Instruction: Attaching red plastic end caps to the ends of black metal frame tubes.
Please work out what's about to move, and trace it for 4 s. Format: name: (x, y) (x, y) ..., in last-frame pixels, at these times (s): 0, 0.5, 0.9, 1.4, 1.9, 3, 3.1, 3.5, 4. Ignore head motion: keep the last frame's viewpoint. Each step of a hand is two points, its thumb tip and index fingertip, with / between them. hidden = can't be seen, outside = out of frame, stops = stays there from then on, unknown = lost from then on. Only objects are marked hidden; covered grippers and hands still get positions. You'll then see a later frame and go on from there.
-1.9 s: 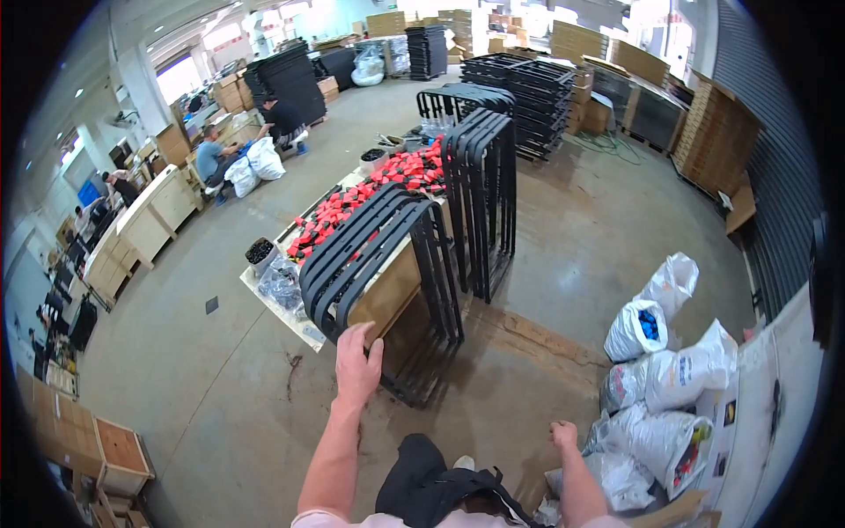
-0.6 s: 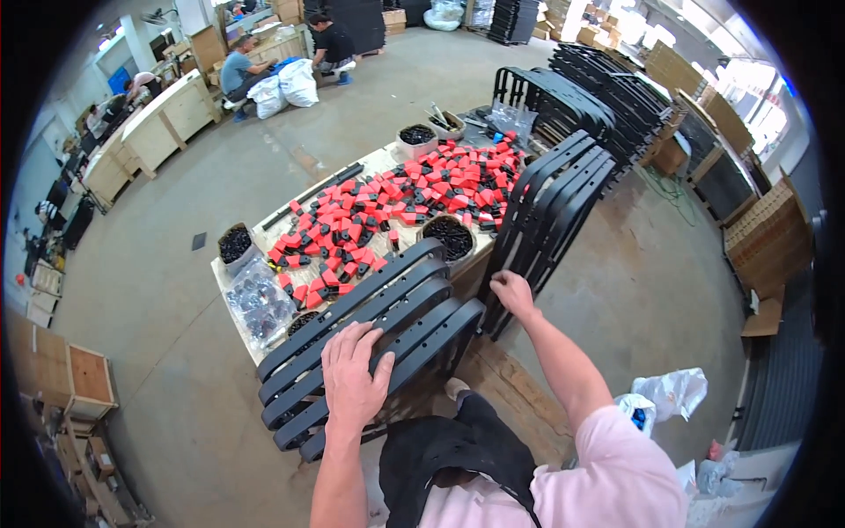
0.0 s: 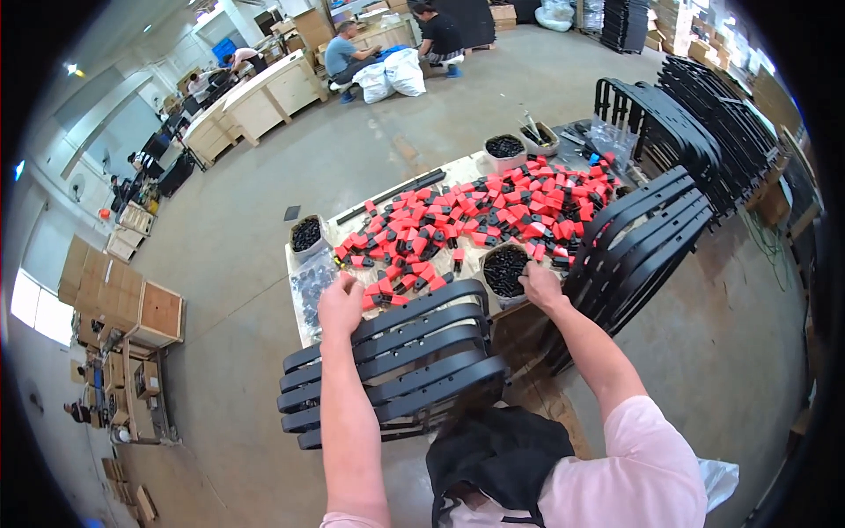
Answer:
red and black plastic end cap: hidden hidden hidden (510, 244) (476, 427) (506, 413) (510, 407) (503, 396) (503, 395)
left hand: (353, 278)/(348, 274) (373, 286)/(366, 287) (375, 286)/(365, 286) (350, 269)/(345, 262) (453, 428)/(461, 410) (508, 410)/(506, 404) (512, 403)/(509, 397) (507, 395)/(502, 385) (507, 397)/(502, 383)
right hand: (518, 280)/(526, 275) (472, 245)/(474, 246) (461, 254)/(467, 251) (515, 251)/(513, 241) (487, 433)/(484, 420) (541, 375)/(532, 374) (541, 372)/(532, 371) (532, 369)/(524, 366) (519, 375)/(512, 375)

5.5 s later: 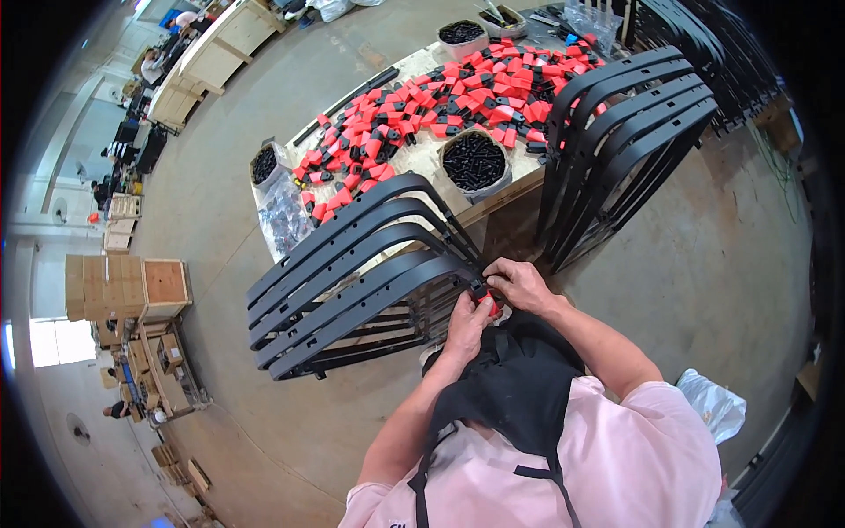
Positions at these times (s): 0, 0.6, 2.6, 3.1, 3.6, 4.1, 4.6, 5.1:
red and black plastic end cap: (486, 298) (491, 291) (496, 281) (484, 284) stops
small black fastener: hidden hidden hidden (437, 330) (444, 326) (454, 304) (470, 288) hidden
left hand: (488, 298)/(485, 287) (498, 291)/(496, 282) (413, 300)/(416, 291) (433, 335)/(436, 320) (447, 333)/(442, 322) (456, 308)/(450, 297) (468, 291)/(466, 283) (468, 292)/(465, 283)
right hand: (490, 282)/(487, 275) (498, 281)/(499, 275) (491, 294)/(503, 278) (482, 297)/(495, 283) stops

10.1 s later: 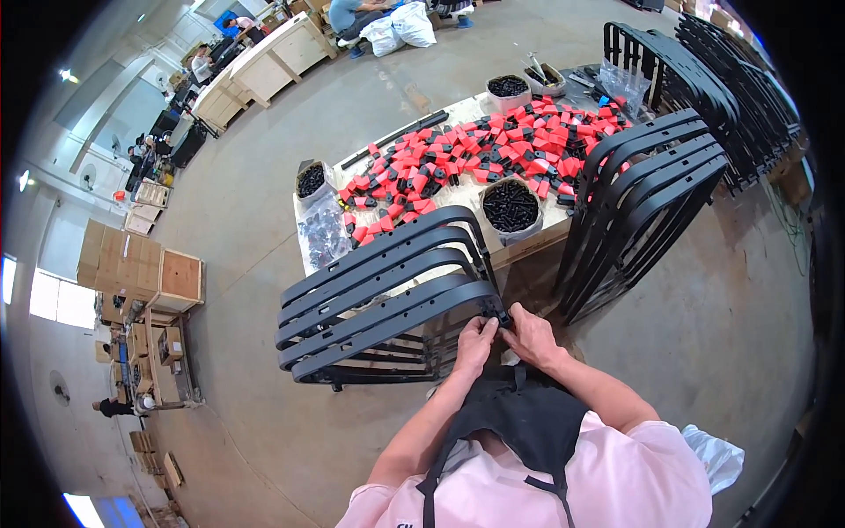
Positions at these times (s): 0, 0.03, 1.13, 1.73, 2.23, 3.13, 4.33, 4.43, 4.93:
red and black plastic end cap: hidden hidden hidden hidden hidden (481, 168) (520, 232) (528, 304) (472, 365)
left hand: (493, 318)/(496, 325) (493, 317)/(496, 324) (490, 318)/(490, 324) (492, 319)/(492, 326) (491, 318)/(492, 325) (452, 401)/(459, 402) (486, 376)/(464, 354) (512, 366)/(478, 325) (487, 371)/(471, 353)
right hand: (504, 330)/(515, 319) (504, 331)/(515, 319) (502, 330)/(514, 320) (502, 330)/(514, 319) (502, 330)/(512, 318) (483, 181)/(486, 176) (540, 230)/(533, 216) (552, 305)/(542, 287) (515, 234)/(521, 226)

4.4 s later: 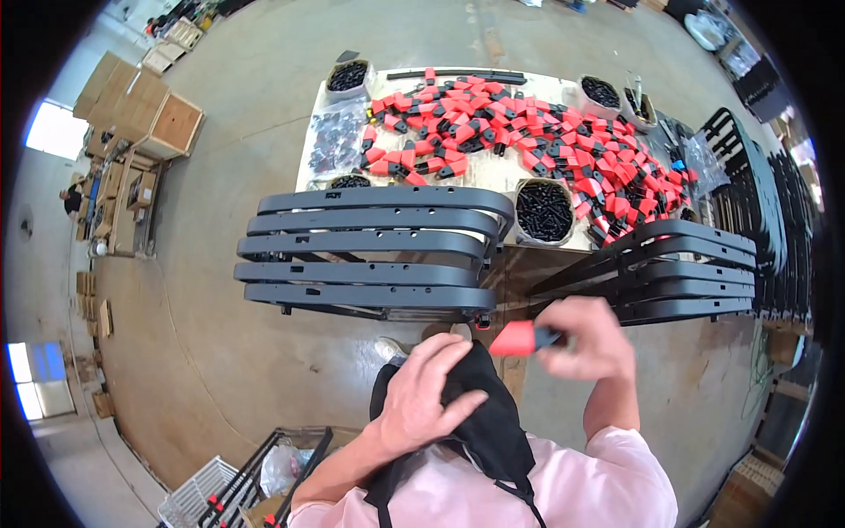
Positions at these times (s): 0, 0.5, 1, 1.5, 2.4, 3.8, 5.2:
red and black plastic end cap: (523, 339) (433, 355) (382, 341) (384, 346) (325, 359) (320, 322) (321, 317)
left hand: (478, 391)/(466, 341) (446, 369)/(437, 341) (392, 342)/(388, 334) (374, 332)/(378, 327) (329, 346)/(343, 342) (295, 311)/(299, 310) (300, 308)/(305, 307)
right hand: (546, 355)/(545, 330) (536, 243)/(545, 238) (537, 219)/(545, 216) (586, 183)/(585, 185) (327, 352)/(330, 344) (309, 327)/(319, 318) (308, 321)/(322, 317)

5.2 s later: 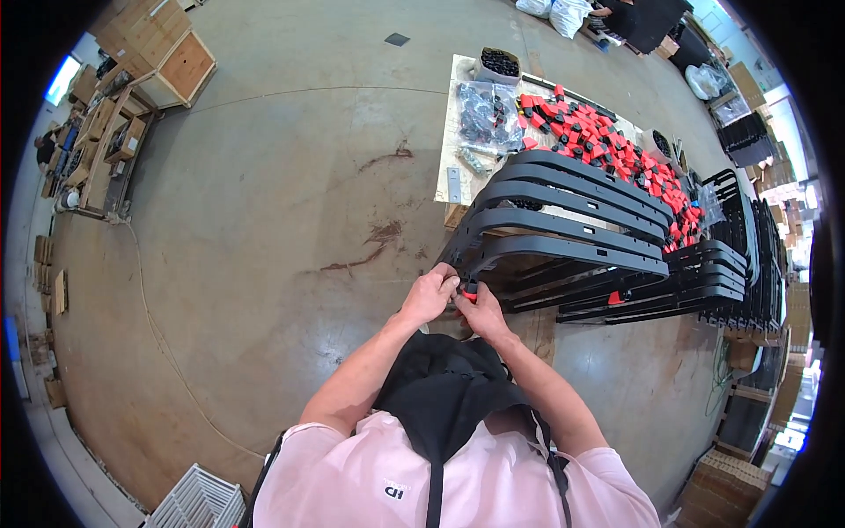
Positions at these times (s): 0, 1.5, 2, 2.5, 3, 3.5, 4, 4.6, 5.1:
red and black plastic end cap: (470, 292) (464, 292) (461, 294) stops
small black fastener: hidden hidden hidden hidden hidden hidden (503, 296) (487, 289) (466, 280)
left hand: (456, 280)/(454, 280) (457, 278)/(455, 281) (469, 300)/(459, 278) (463, 298)/(450, 278) stops
right hand: (456, 296)/(465, 293) (450, 295)/(462, 295) (457, 305)/(460, 289) (526, 229)/(529, 219) (530, 198)/(533, 188) (533, 214)/(531, 203) (514, 296)/(501, 289) (497, 290)/(486, 285) (471, 286)/(469, 278)

